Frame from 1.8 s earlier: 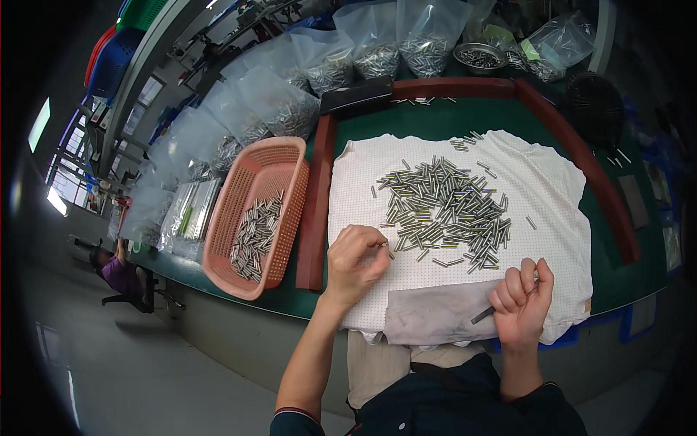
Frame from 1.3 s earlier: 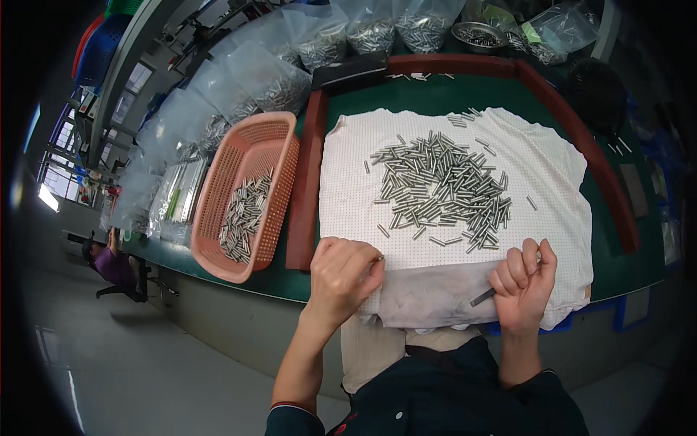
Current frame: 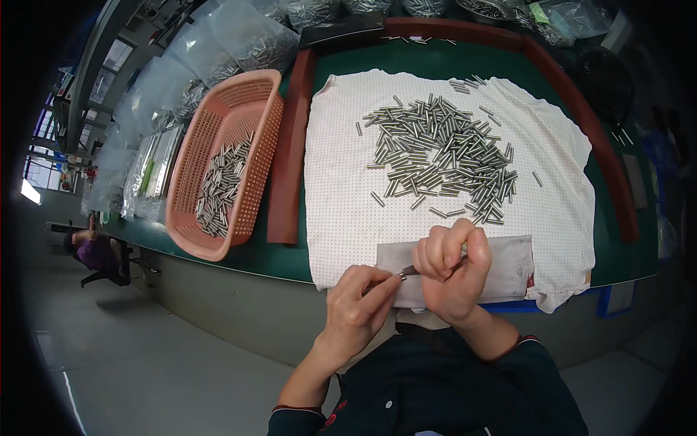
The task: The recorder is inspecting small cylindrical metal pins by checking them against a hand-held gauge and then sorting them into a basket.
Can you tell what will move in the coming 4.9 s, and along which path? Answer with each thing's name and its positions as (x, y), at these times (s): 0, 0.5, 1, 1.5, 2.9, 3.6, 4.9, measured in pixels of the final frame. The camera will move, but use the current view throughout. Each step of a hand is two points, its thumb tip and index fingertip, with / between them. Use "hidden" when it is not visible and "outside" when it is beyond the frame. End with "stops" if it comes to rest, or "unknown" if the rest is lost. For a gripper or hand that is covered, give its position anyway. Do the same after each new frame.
dark flat metal gauge tool: (411, 270) (431, 274) (450, 278) (456, 275) (409, 281) (429, 274) (478, 280)
left hand: (386, 290)/(393, 278) (383, 294)/(396, 278) (391, 285)/(393, 277) (389, 286)/(395, 277) (384, 282)/(382, 276) (388, 282)/(388, 272) (379, 191)/(369, 191)
right hand: (476, 225)/(449, 262) (429, 268)/(418, 290) (522, 232)/(499, 268) (528, 231)/(504, 266) (470, 245)/(446, 277) (502, 245)/(472, 275) (539, 222)/(529, 256)

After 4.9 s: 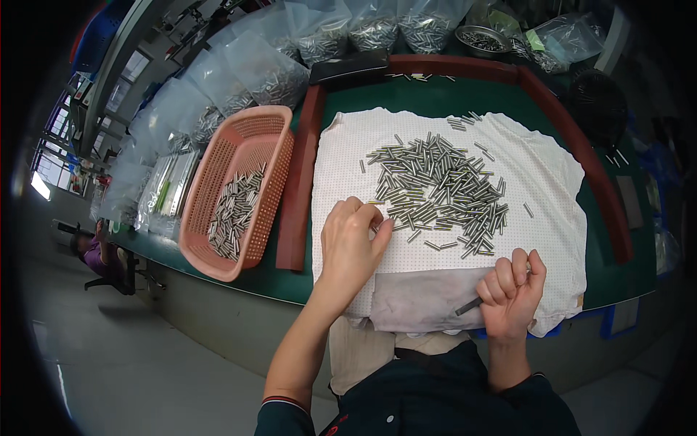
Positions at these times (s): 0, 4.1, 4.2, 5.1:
small bunch of metal pins: hidden hidden (379, 209) (361, 220)
left hand: (381, 224)/(372, 224) (373, 216)/(377, 205) (375, 220)/(377, 208) (345, 220)/(351, 221)

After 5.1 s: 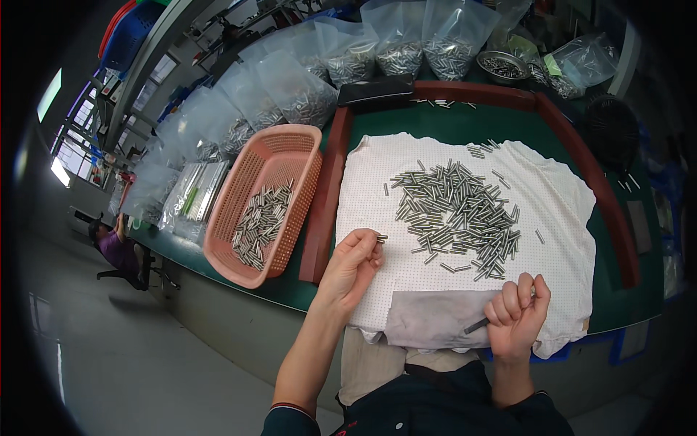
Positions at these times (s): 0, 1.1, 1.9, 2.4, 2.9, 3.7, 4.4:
dark flat metal gauge tool: (478, 325) (423, 314) (474, 319) (499, 320) (495, 321) stops
small bunch of metal pins: (381, 239) (413, 319) hidden hidden hidden hidden hidden
left hand: (366, 237)/(372, 239) (401, 326)/(404, 319) (403, 327)/(405, 319) (395, 325)/(397, 320) (242, 254)/(233, 244) (420, 251)/(425, 245) (464, 265)/(472, 258)
right hand: (535, 275)/(523, 305) (483, 283)/(459, 311) (447, 317)/(428, 330) (558, 275)/(546, 305) (554, 273)/(544, 302) unknown

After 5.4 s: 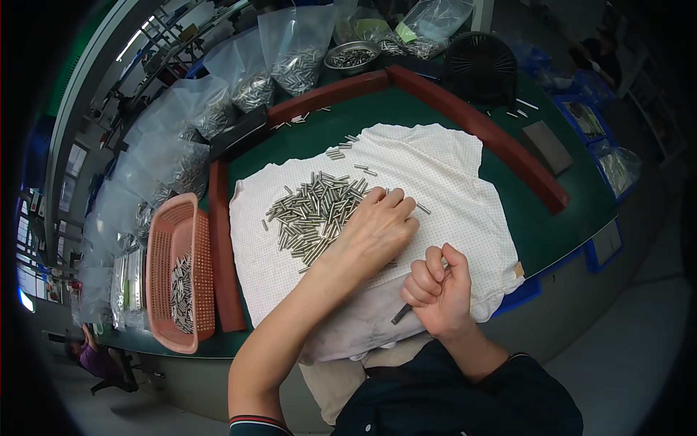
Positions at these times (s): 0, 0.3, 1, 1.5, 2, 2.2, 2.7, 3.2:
dark flat metal gauge tool: (403, 313) (400, 315) (393, 320) (329, 335) (326, 335) (325, 336) (318, 337) hidden
small bunch of metal pins: hidden hidden (318, 328) (331, 334) stops
left hand: (397, 234)/(397, 232) (398, 232)/(393, 231) (310, 336)/(309, 329) (326, 344)/(322, 334) stops

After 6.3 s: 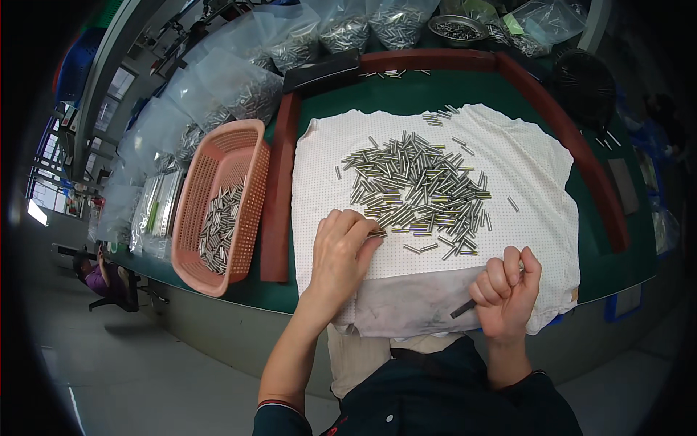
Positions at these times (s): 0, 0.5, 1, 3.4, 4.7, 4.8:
left hand: (372, 239)/(370, 233) (351, 240)/(354, 232) (373, 241)/(374, 234) (306, 241)/(302, 236) (371, 238)/(376, 229) (371, 238)/(378, 228)

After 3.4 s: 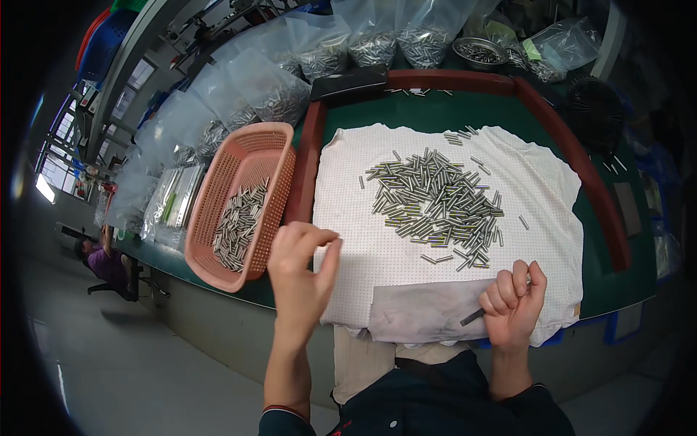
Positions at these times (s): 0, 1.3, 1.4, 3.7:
left hand: (325, 246)/(322, 241) (385, 248)/(390, 240) (386, 248)/(393, 239) (383, 242)/(385, 233)

